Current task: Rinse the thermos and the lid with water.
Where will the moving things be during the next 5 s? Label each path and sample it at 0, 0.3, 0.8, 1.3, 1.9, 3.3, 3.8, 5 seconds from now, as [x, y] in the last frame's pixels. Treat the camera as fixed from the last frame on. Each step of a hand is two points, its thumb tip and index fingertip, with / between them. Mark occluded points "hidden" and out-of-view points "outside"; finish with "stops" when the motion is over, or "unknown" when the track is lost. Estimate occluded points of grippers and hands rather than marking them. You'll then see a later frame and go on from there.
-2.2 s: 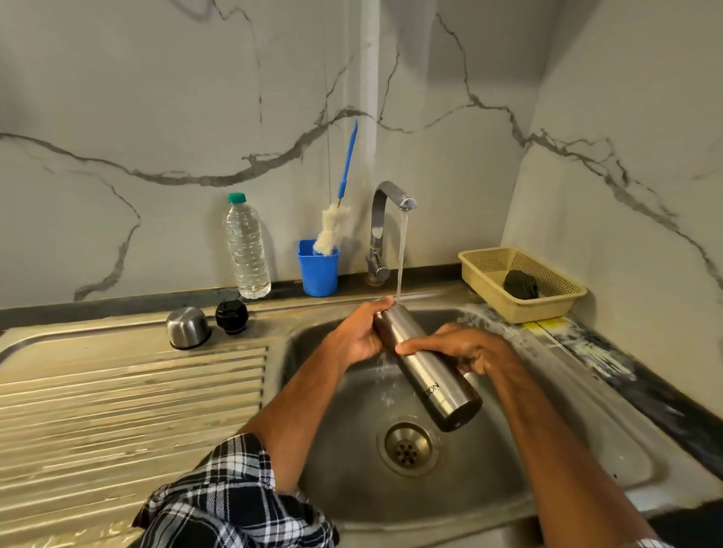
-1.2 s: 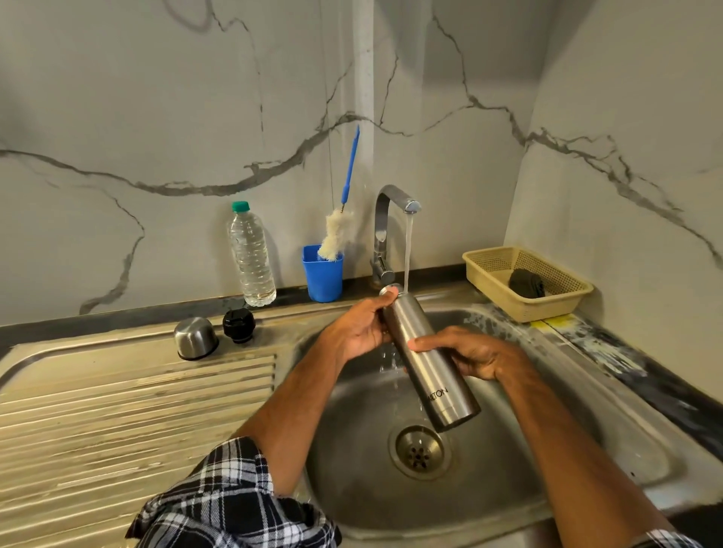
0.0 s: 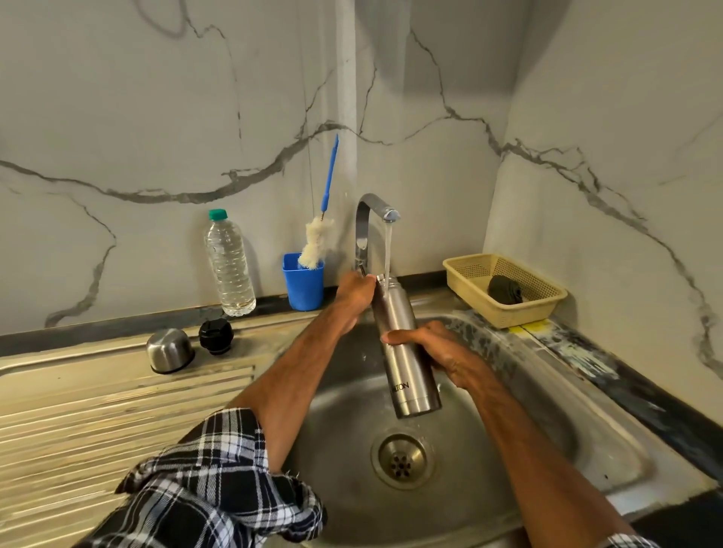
stainless steel thermos: [404, 348] [406, 353] [401, 358] [393, 351] [349, 306] [266, 260] [243, 280] [243, 281]
black thermos stopper: [216, 336] [216, 336] [216, 336] [216, 336] [216, 336] [216, 336] [213, 336] [226, 353]
left hand: [370, 280]/[377, 284] [372, 280]/[378, 280] [375, 285]/[378, 288] [348, 395]/[346, 350] [355, 363]/[326, 338] [191, 354]/[193, 332] [185, 359]/[187, 336] [232, 373]/[216, 338]
right hand: [385, 340]/[401, 332] [386, 345]/[399, 337] [379, 356]/[397, 346] [380, 373]/[364, 335] [366, 331]/[351, 270] [236, 297]/[280, 253] [218, 308]/[258, 271] [274, 336]/[290, 327]

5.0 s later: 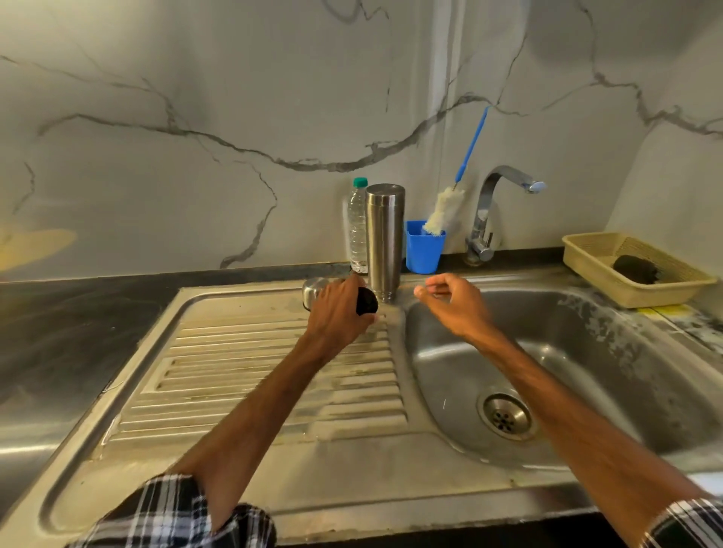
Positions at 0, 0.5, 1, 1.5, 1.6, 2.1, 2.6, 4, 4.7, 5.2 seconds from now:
black thermos stopper: [363, 302] [457, 298] [494, 295] [495, 297] [494, 297] [495, 298] [497, 292] [498, 297] [497, 304] [502, 297]
left hand: [377, 316]/[363, 287] [463, 315]/[457, 280] [494, 248]/[485, 237] [487, 250]/[484, 242] [486, 245]/[484, 239] [487, 243]/[485, 240] [471, 254]/[470, 251] [472, 293]/[476, 301] [496, 297]/[500, 301] [495, 290]/[508, 293]
right hand: [416, 289]/[424, 284] [466, 294]/[460, 296] [494, 290]/[499, 289] [494, 290]/[495, 294] [494, 290]/[496, 294] [496, 291]/[497, 294] [495, 289]/[506, 281] [490, 294]/[500, 284] [505, 293]/[501, 280] [501, 288]/[500, 276]

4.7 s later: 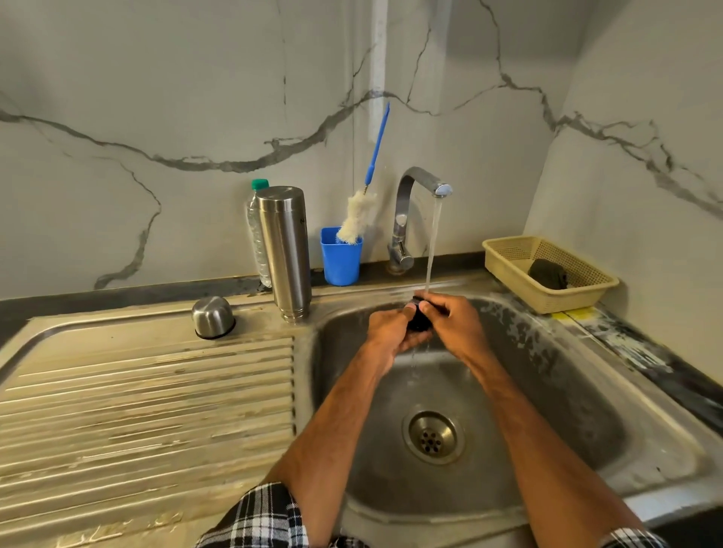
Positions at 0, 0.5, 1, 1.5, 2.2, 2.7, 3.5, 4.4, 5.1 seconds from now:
black thermos stopper: [419, 315] [423, 309] [421, 300] [428, 309] [426, 299] [432, 296] [422, 301] [430, 297] [417, 302]
left hand: [414, 310]/[420, 314] [412, 303]/[426, 306] [413, 300]/[417, 287] [415, 300]/[428, 285] [421, 298]/[421, 283] [409, 312]/[429, 317] [408, 292]/[422, 297] [423, 294]/[429, 284] [417, 313]/[413, 290]
right hand: [423, 305]/[420, 290] [418, 300]/[418, 286] [423, 298]/[430, 293] [427, 304]/[421, 307] [425, 297]/[424, 292] [416, 294]/[429, 276] [429, 291]/[425, 293] [438, 305]/[438, 291] [419, 304]/[417, 295]

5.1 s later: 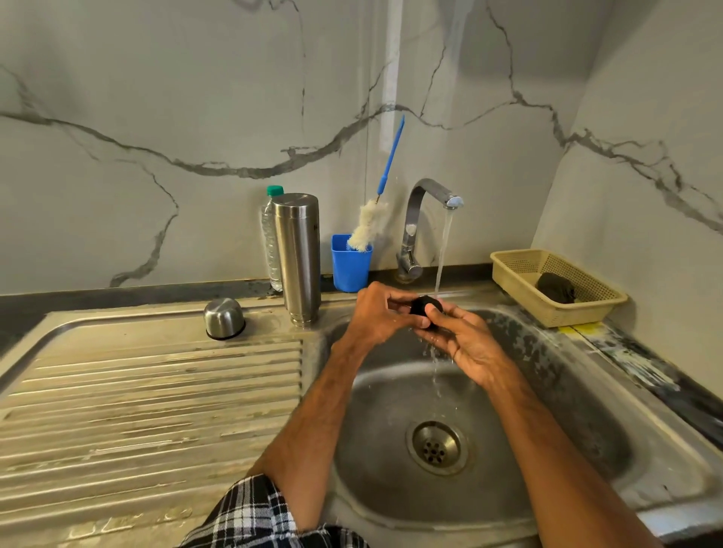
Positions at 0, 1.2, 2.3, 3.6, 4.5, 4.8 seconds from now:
black thermos stopper: [425, 311] [429, 328] [441, 320] [436, 321] [434, 324] [440, 307]
left hand: [425, 322]/[421, 298] [419, 309]/[416, 325] [424, 314]/[426, 309] [420, 306]/[424, 295] [406, 299]/[412, 295] [409, 303]/[414, 303]
right hand: [427, 313]/[425, 304] [429, 309]/[421, 323] [442, 302]/[437, 316] [423, 326]/[434, 313] [422, 319]/[435, 308] [424, 311]/[439, 300]

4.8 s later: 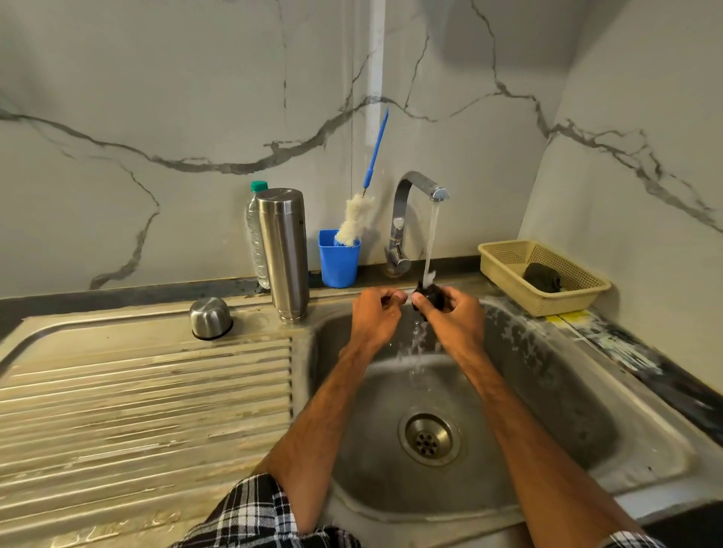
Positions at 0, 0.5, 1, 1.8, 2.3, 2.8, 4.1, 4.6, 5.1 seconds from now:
black thermos stopper: [429, 299] [421, 306] [419, 311] [416, 322] [422, 319] [425, 316] [418, 328] [442, 277] [414, 324]
left hand: [398, 297]/[403, 297] [411, 304]/[415, 283] [425, 305]/[427, 288] [391, 328]/[398, 315] [392, 326]/[399, 316] [400, 277]/[396, 251] [407, 338]/[404, 316] [373, 339]/[376, 320] [396, 351]/[383, 317]
right hand: [413, 304]/[427, 293] [431, 302]/[422, 300] [435, 314]/[410, 308] [406, 322]/[419, 306] [407, 328]/[419, 303] [408, 324]/[419, 303] [409, 306]/[405, 327] [414, 277]/[439, 266] [401, 313]/[410, 327]

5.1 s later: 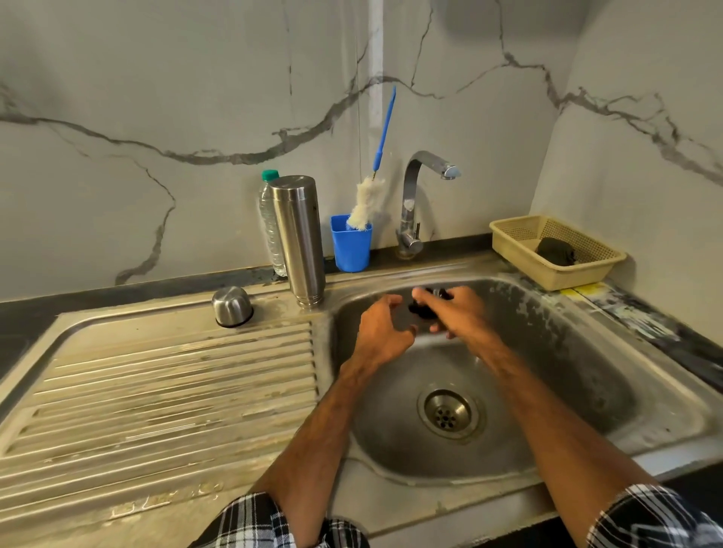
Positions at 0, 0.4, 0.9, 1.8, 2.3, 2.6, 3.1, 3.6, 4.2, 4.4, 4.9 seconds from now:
black thermos stopper: [429, 303] [423, 305] [423, 301] [426, 323] [376, 306] [296, 294] [270, 294] [276, 292] stops
steel thermos cup lid: [232, 306] [232, 306] [232, 306] [232, 306] [232, 306] [232, 306] [228, 304] [225, 301] [340, 307] [378, 292] [435, 295]
left hand: [413, 330]/[398, 297] [419, 315]/[411, 289] [419, 307]/[415, 296] [392, 319]/[394, 297] [394, 323]/[381, 295] [312, 307]/[303, 285] [282, 302]/[263, 285] [250, 316]/[245, 289] [362, 327]/[334, 289] [400, 318]/[373, 282] [420, 245]/[407, 231]
right hand: [416, 293]/[425, 306] [417, 293]/[418, 303] [412, 289]/[419, 297] [409, 314]/[426, 308] [371, 312]/[375, 295] [322, 282]/[317, 292] [336, 290]/[327, 309] [343, 292]/[334, 310] [343, 288]/[339, 310] [380, 289]/[381, 294] [415, 306]/[433, 289]

